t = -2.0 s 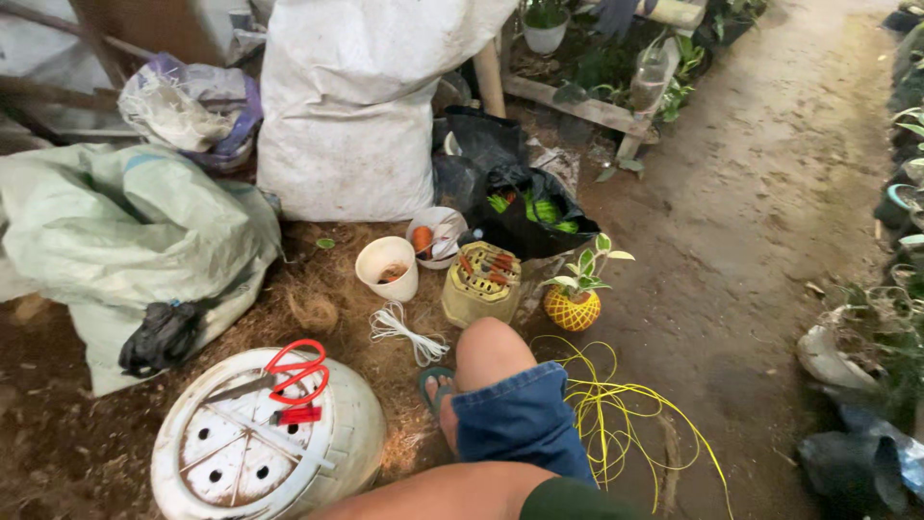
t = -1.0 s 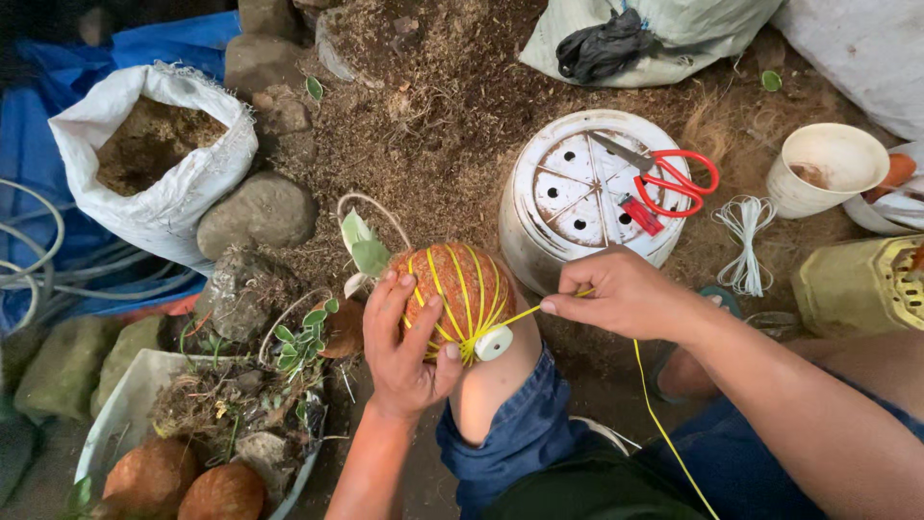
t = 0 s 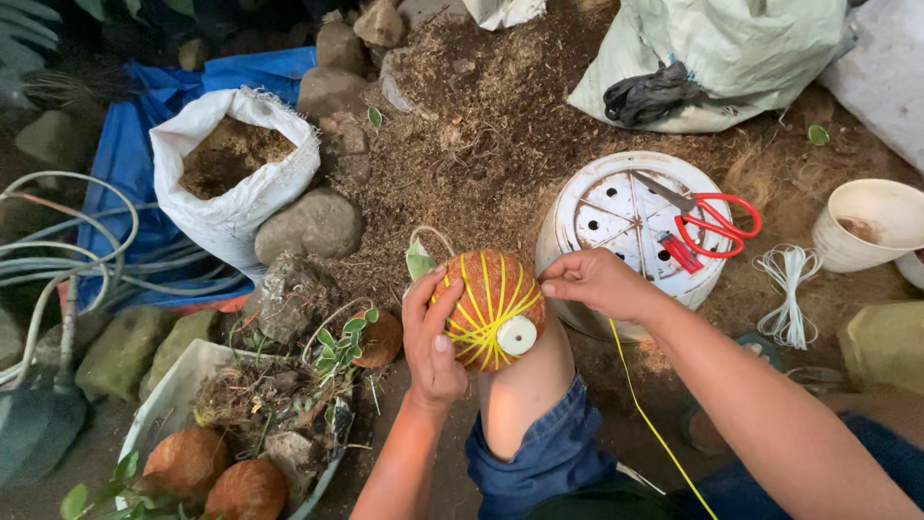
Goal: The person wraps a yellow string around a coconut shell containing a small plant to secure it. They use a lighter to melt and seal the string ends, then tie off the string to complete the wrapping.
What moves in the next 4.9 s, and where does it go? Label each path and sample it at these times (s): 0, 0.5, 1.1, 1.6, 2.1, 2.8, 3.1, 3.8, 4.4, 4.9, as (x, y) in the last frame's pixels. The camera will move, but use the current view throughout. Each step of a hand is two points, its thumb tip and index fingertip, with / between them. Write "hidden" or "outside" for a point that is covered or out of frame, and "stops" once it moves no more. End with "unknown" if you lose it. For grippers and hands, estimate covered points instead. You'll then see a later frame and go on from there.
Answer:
coconut planter with plant and hanging loop: (487, 308) (485, 307) (486, 312) (486, 302) (494, 284) (492, 280) (499, 282) (525, 284) (529, 283) (534, 283)
yellow string: (638, 404) (621, 397) (620, 397) (633, 389) (459, 399) (593, 434) (597, 431) (627, 409) (628, 406) (620, 416)
red lighter: (680, 253) (680, 253) (680, 253) (680, 253) (680, 253) (655, 239) (650, 236) (676, 309) (633, 335) (634, 335)
left hand: (441, 332)/(455, 281) (462, 331)/(450, 280) (476, 348)/(473, 294) (475, 340)/(485, 304) (477, 333)/(491, 325) (481, 332)/(491, 326) (490, 330)/(499, 326) (522, 320)/(530, 316) stops
right hand: (545, 288)/(543, 287) (541, 281)/(534, 288) (529, 288)/(529, 298) (566, 282)/(573, 290) (532, 462)/(512, 449) (662, 249)/(674, 234) (659, 247)/(662, 237) (649, 305)/(656, 305) (632, 329)/(635, 323) (650, 313)/(631, 328)

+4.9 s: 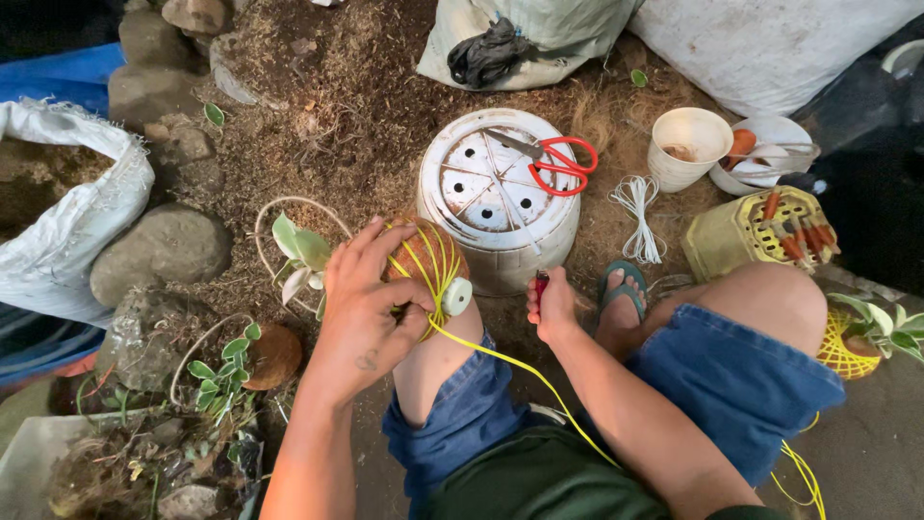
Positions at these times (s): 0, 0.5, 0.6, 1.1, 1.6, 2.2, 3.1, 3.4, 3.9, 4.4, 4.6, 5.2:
coconut planter with plant and hanging loop: (422, 267) (422, 267) (420, 267) (421, 267) (420, 266) (417, 265) (416, 266) (414, 265) (411, 268) (405, 271) (404, 271) (403, 279)
yellow string: (537, 373) (535, 378) (534, 378) (532, 377) (529, 377) (529, 379) (528, 380) (526, 379) (527, 381) (522, 390) (522, 386) (510, 386)
red lighter: (540, 290) (542, 284) (541, 285) (539, 283) (537, 282) (537, 282) (534, 282) (535, 281) (590, 233) (528, 187) (536, 201) (536, 201)
translucent white glue stick: (521, 220) (521, 220) (521, 220) (521, 220) (521, 220) (521, 220) (521, 220) (521, 220) (521, 220) (521, 220) (507, 203) (492, 142)
left hand: (417, 313)/(425, 306) (418, 315)/(424, 305) (417, 315)/(424, 306) (419, 314)/(425, 308) (418, 316)/(424, 309) (417, 317)/(423, 310) (413, 318)/(419, 310) (412, 317)/(416, 308) (407, 319)/(414, 312) (403, 324)/(409, 319) stops
right hand: (549, 266)/(536, 284) (547, 266)/(537, 282) (547, 265)/(536, 281) (545, 263)/(532, 279) (545, 265)/(531, 279) (545, 265)/(531, 280) (543, 265)/(529, 281) (543, 265)/(529, 281) (588, 232)/(588, 234) (536, 198)/(543, 195) (524, 222)/(545, 208) (516, 243)/(510, 229)

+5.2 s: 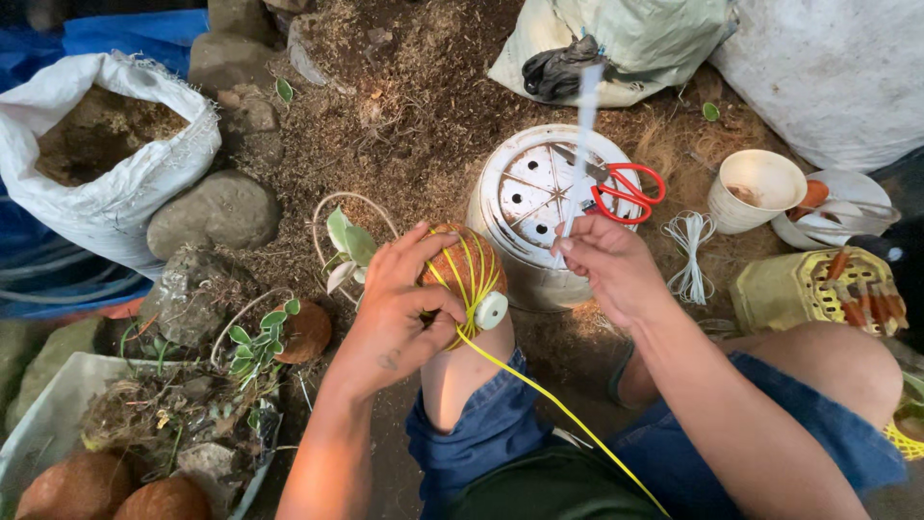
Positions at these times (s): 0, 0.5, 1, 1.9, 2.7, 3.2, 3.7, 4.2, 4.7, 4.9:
yellow string: (549, 396) (550, 396) (549, 396) (548, 396) (551, 397) (556, 398) (642, 396) (638, 403) (634, 402) (627, 395)
translucent white glue stick: (582, 152) (615, 306) (601, 359) (604, 359) (585, 182) (566, 221) (593, 204) stops
left hand: (450, 321)/(457, 315) (448, 320)/(457, 315) (447, 319)/(454, 315) (443, 317)/(452, 312) (436, 318)/(447, 313) (442, 320)/(451, 315) (442, 321)/(465, 281) (454, 321)/(469, 290) (455, 321)/(467, 292) (451, 322)/(462, 295)
right hand: (564, 252)/(560, 237) (510, 309)/(512, 302) (509, 312)/(511, 302) (509, 311)/(508, 302) (580, 246)/(594, 246) (562, 260)/(584, 260) (517, 301)/(532, 307) (523, 292)/(545, 289) (519, 283)/(538, 280) (519, 279)/(536, 276)

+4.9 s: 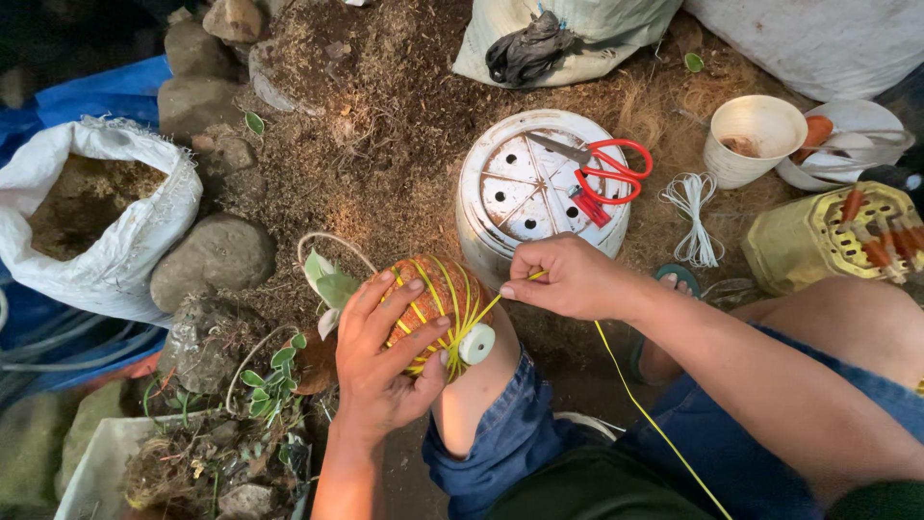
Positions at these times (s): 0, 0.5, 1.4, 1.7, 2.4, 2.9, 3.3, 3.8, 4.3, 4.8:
coconut planter with plant and hanging loop: (433, 309) (429, 317) (406, 346) (399, 336) (389, 373) (393, 375) (397, 372) (400, 378) (389, 387) (409, 374)
yellow string: (632, 399) (636, 379) (553, 367) (574, 363) (587, 432) (598, 412) (601, 405) (611, 427) (551, 411) (588, 427)
left hand: (439, 350)/(444, 322) (429, 361)/(432, 336) (372, 460)/(344, 354) (375, 460)/(323, 359) (440, 464)/(314, 381) (454, 408)/(361, 357) (451, 416)/(355, 364) (445, 421)/(329, 376) (430, 433)/(287, 402) (408, 434)/(336, 334)
right hand: (507, 294)/(525, 287) (515, 272)/(531, 270) (451, 296)/(451, 301) (462, 279)/(461, 282) (436, 368)/(443, 347) (459, 354)/(474, 335) (477, 321)/(492, 311) (463, 319)/(468, 316) (445, 327)/(442, 329) (454, 349)/(444, 322)

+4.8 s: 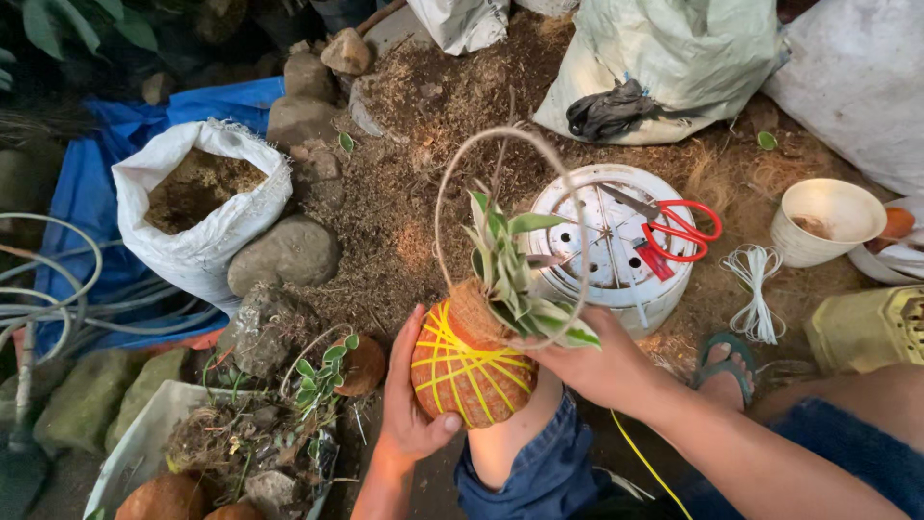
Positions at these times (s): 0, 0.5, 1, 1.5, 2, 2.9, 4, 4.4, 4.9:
coconut planter with plant and hanging loop: (474, 361) (486, 358) (474, 354) (462, 351) (474, 348) (468, 349) (458, 338) (468, 323) (485, 325)
yellow string: (635, 448) (659, 453) (621, 440) (645, 431) (631, 439) (632, 476) (633, 459) (652, 471) (664, 476)
left hand: (465, 412)/(415, 313) (507, 382)/(453, 293) (495, 376)/(444, 301) (452, 360)/(441, 321) (451, 333)/(441, 294) (467, 359)/(446, 315) (402, 339)/(404, 295) (412, 337)/(418, 320) (481, 320)/(491, 294)
right hand: (517, 349)/(511, 324) (527, 363)/(529, 341) (513, 348)/(520, 348) (515, 342)/(535, 342) (521, 343)/(535, 344) (508, 377)/(524, 386) (509, 374)/(529, 385) (499, 356)/(517, 369) (524, 371)/(535, 380)

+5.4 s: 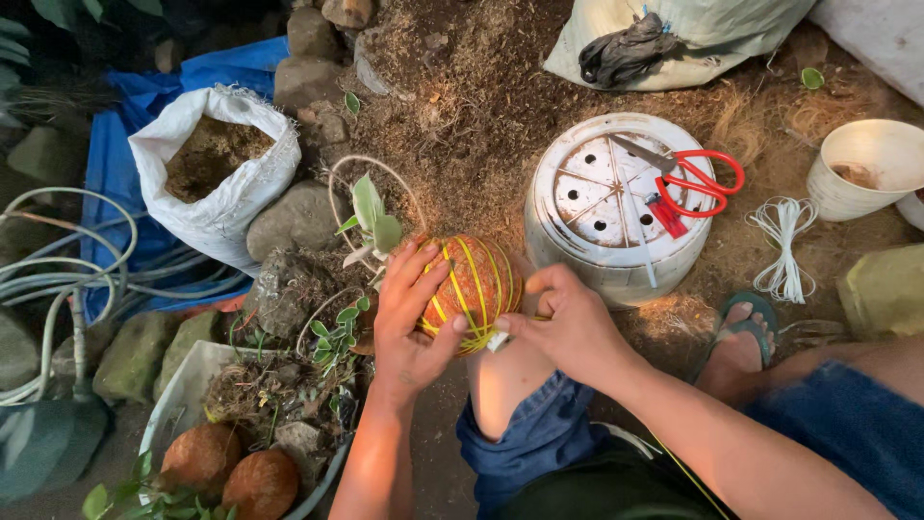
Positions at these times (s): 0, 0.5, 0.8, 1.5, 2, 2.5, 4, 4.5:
coconut planter with plant and hanging loop: (465, 292) (484, 305) (490, 291) (496, 301) (487, 303) (465, 312) (451, 328) (449, 335)
yellow string: (667, 454) (680, 430) (716, 432) (718, 415) (703, 406) (628, 381) (670, 407) (662, 409)
left hand: (458, 310)/(445, 265) (509, 343)/(460, 283) (523, 343)/(495, 280) (527, 368)/(497, 305) (517, 375)/(482, 311) (490, 389)/(440, 317) (501, 368)/(427, 314) (494, 380)/(413, 328)
right hand: (503, 320)/(527, 298) (513, 328)/(523, 265) (554, 329)/(566, 311) (602, 309)/(622, 314) (581, 288)/(602, 292) (521, 287)/(518, 287) (525, 319)/(544, 311) (530, 294)/(543, 293)

